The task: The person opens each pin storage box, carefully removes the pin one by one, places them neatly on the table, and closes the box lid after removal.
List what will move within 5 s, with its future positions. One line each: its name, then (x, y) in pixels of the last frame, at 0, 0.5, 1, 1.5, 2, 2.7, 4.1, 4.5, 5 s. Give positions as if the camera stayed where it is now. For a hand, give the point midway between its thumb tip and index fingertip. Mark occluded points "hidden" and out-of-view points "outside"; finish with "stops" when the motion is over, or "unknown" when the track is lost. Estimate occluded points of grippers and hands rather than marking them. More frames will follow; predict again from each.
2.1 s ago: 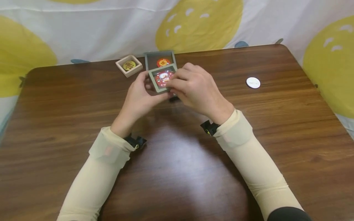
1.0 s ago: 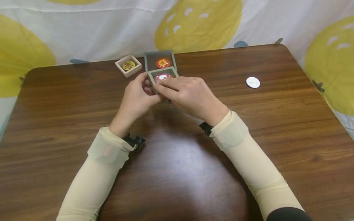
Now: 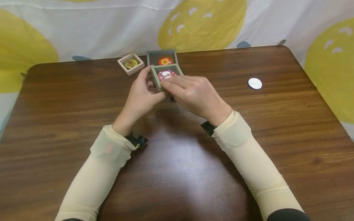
green pin box: (166, 77) (160, 75) (166, 80) (167, 79) (171, 81) (169, 81) (171, 80) (169, 80) (172, 85)
red round pin with white back: (166, 76) (161, 74) (167, 79) hidden hidden hidden (171, 80) (170, 79) (171, 83)
left hand: (161, 81) (158, 77) (164, 82) (165, 82) (166, 86) (167, 89) (163, 82) (162, 83) (165, 87)
right hand: (166, 87) (166, 84) (169, 88) (166, 88) (165, 92) (164, 94) (170, 84) (175, 88) (175, 94)

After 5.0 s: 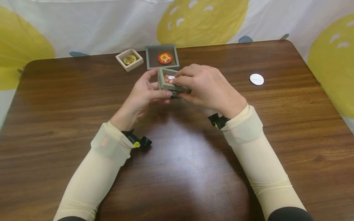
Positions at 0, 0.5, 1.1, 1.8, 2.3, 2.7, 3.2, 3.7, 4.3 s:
green pin box: (171, 82) (170, 83) (170, 84) (171, 86) (173, 83) (162, 71) (164, 72) (167, 78) (162, 78)
red round pin with white back: (170, 80) (171, 81) (170, 87) (172, 86) (174, 84) (163, 73) (166, 75) (170, 81) (192, 64)
left hand: (165, 83) (163, 85) (164, 85) (165, 87) (165, 85) (157, 76) (154, 71) (159, 72) (153, 72)
right hand: (174, 91) (175, 88) (175, 87) (176, 79) (177, 70) (174, 68) (167, 77) (167, 84) (188, 69)

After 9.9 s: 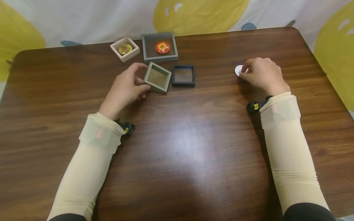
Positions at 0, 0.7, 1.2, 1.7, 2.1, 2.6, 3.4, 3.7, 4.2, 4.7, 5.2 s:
pale pink pin box: (125, 49) (125, 49) (125, 49) (125, 49) (125, 49) (126, 50) (125, 50) (125, 50) (123, 56) (123, 67) (122, 68)
yellow sunflower pin: (125, 49) (125, 49) (125, 49) (125, 49) (125, 49) (126, 50) (125, 50) (125, 50) (124, 56) (122, 68) (120, 68)
left hand: (148, 80) (149, 87) (148, 86) (138, 77) (125, 66) (116, 57) (126, 65) (128, 68) (126, 71) (122, 79) (121, 70)

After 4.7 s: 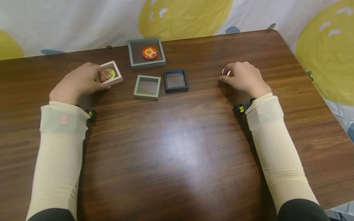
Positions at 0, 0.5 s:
left hand: (109, 86) (108, 76)

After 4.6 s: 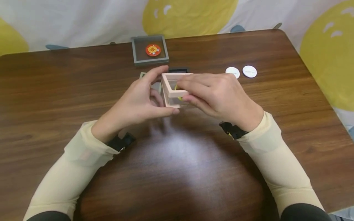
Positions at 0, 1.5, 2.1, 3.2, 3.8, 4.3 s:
pale pink pin box: (177, 90) (193, 99) (187, 99) (184, 82) (184, 82) (182, 79)
yellow sunflower pin: (179, 93) (196, 110) (191, 107) (187, 92) (188, 90) (201, 80)
left hand: (171, 91) (178, 98) (178, 99) (174, 90) (174, 91) (172, 88)
right hand: (177, 92) (193, 74) (188, 78) (182, 94) (183, 92) (194, 86)

